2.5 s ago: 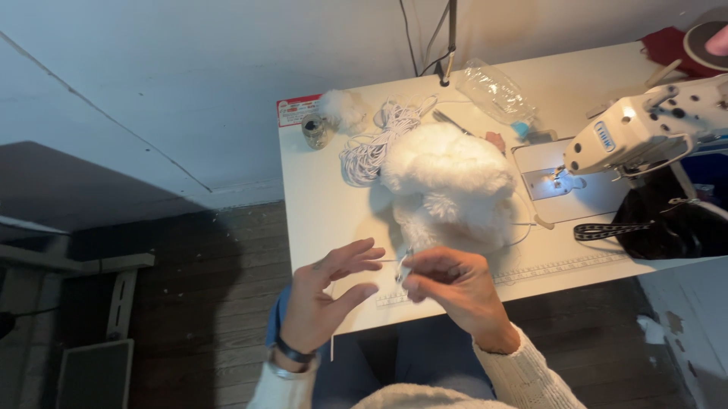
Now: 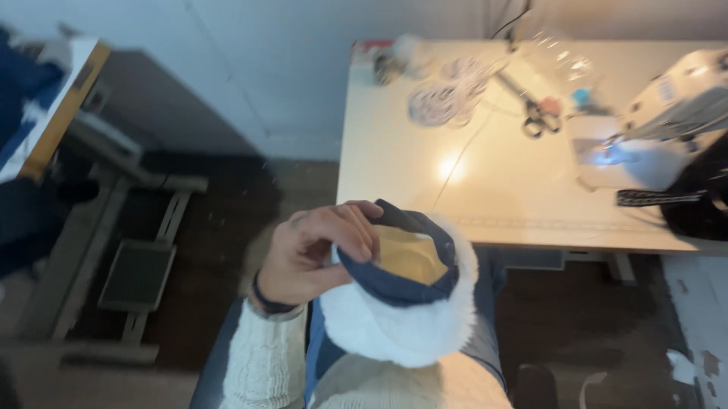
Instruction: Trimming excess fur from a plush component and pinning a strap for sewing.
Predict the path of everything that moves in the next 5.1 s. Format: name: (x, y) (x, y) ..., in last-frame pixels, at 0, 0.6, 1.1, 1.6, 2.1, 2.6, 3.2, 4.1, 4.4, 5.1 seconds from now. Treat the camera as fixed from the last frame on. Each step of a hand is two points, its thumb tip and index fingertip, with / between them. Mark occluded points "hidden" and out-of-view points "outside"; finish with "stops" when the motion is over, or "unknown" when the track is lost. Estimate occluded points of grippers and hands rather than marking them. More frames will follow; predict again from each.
white fur pouch with navy rim: (398, 290) (348, 367) (325, 370) (319, 373) (329, 372) (341, 370) (344, 367) (348, 354) (347, 353) (325, 322)
metal safety pin: hidden (393, 329) (362, 355) (358, 357) (365, 358) (375, 362) (376, 359) (382, 355) (383, 354) (333, 297)
length of white elastic cord: (453, 173) (322, 293) (280, 307) hidden hidden hidden hidden hidden hidden hidden
left hand: (368, 278)/(356, 257) (343, 353)/(348, 342) (326, 378)/(325, 359) (318, 371)/(321, 367) (330, 378)/(328, 377) (345, 381)/(349, 367) (351, 378)/(346, 377) (344, 355)/(347, 344) (341, 353)/(341, 346) (343, 340)/(345, 334)
right hand: (655, 336)/(660, 331) (412, 337)/(407, 323) (387, 359)/(381, 350) (378, 362)/(375, 352) (386, 370)/(382, 362) (396, 374)/(394, 366) (395, 374)/(391, 361) (403, 367)/(403, 358) (399, 365)/(400, 359) (360, 296)/(359, 293)

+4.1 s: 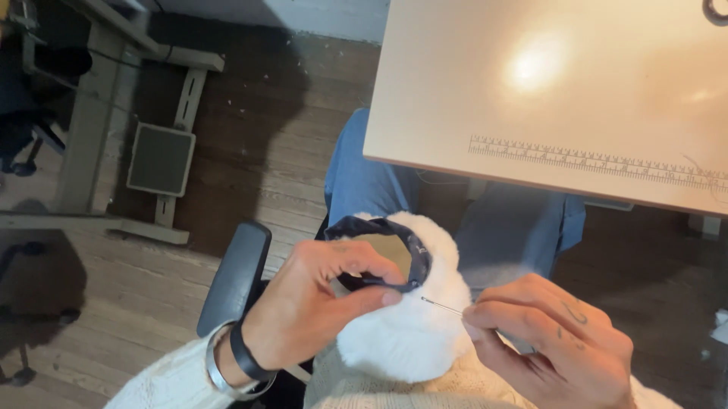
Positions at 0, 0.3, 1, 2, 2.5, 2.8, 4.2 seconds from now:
white fur pouch with navy rim: (398, 300) (396, 297) (375, 266) (548, 122) (549, 96) (553, 94) (568, 97)
metal safety pin: (444, 306) (443, 302) (388, 222) outside (603, 84) (597, 93) (600, 106)
left hand: (394, 304)/(400, 290) (389, 297)/(388, 286) (404, 303)/(410, 298) (563, 69)/(569, 60) (559, 77)/(574, 65) (561, 81)/(576, 66) (578, 119)/(582, 107)
right hand: (470, 325)/(477, 322) (463, 319)/(470, 318) (427, 225)/(432, 227) outside (623, 117)/(638, 86) (621, 117)/(621, 102) (605, 134)/(616, 109)

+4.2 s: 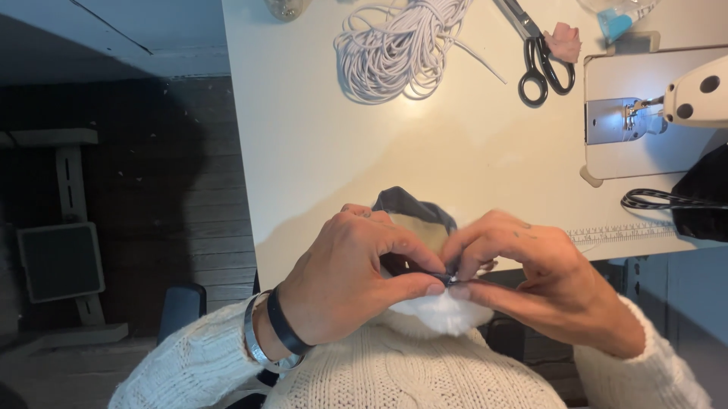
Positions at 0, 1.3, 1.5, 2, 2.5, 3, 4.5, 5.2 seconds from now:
white fur pouch with navy rim: (423, 273) (442, 278) (440, 276) (433, 274) (432, 277) (435, 284) (437, 282) (439, 300)
left hand: (433, 297)/(435, 284) (424, 296)/(429, 297) (419, 300)/(425, 293) (419, 295)/(422, 293) (412, 299)/(418, 291) (411, 310)/(425, 298) (428, 325)/(435, 314) (422, 343)/(428, 342)
right hand: (459, 305)/(461, 288) (495, 301)/(475, 291) (510, 300)/(490, 288) (477, 299)/(469, 278) (455, 304)/(460, 286) (459, 305)/(464, 289) (460, 329)/(471, 298) (464, 334)/(468, 326)

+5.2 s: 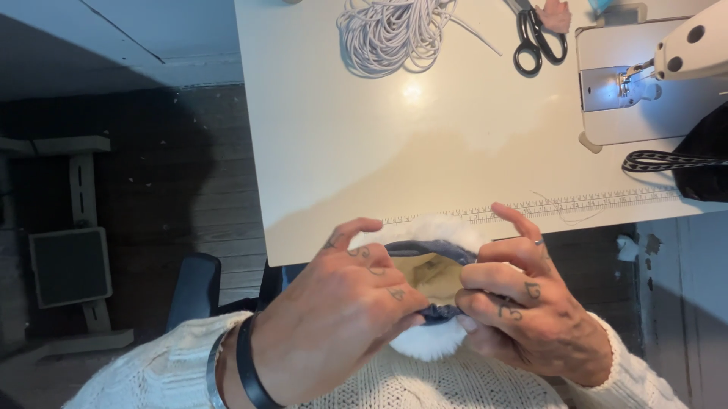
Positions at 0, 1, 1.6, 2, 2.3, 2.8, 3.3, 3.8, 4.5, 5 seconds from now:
white fur pouch with navy rim: (432, 286) (443, 279) (452, 281) (505, 288) (542, 301) (529, 295) (488, 291) (424, 263) (397, 236) (395, 239)
left hand: (415, 328)/(421, 327) (420, 312)/(433, 299) (425, 293)/(429, 299) (472, 307)/(483, 298) (516, 322)/(513, 310) (503, 313)/(516, 285) (483, 314)/(468, 308) (405, 259)/(414, 240) (373, 213)/(367, 200) (370, 213)/(365, 203)
right hand: (459, 322)/(463, 312) (472, 307)/(470, 297) (499, 307)/(497, 282) (537, 318)/(535, 308) (573, 321)/(578, 311) (561, 308)/(567, 303) (519, 300)/(521, 291) (452, 263)/(455, 253) (424, 199)/(421, 204) (422, 204)/(423, 208)

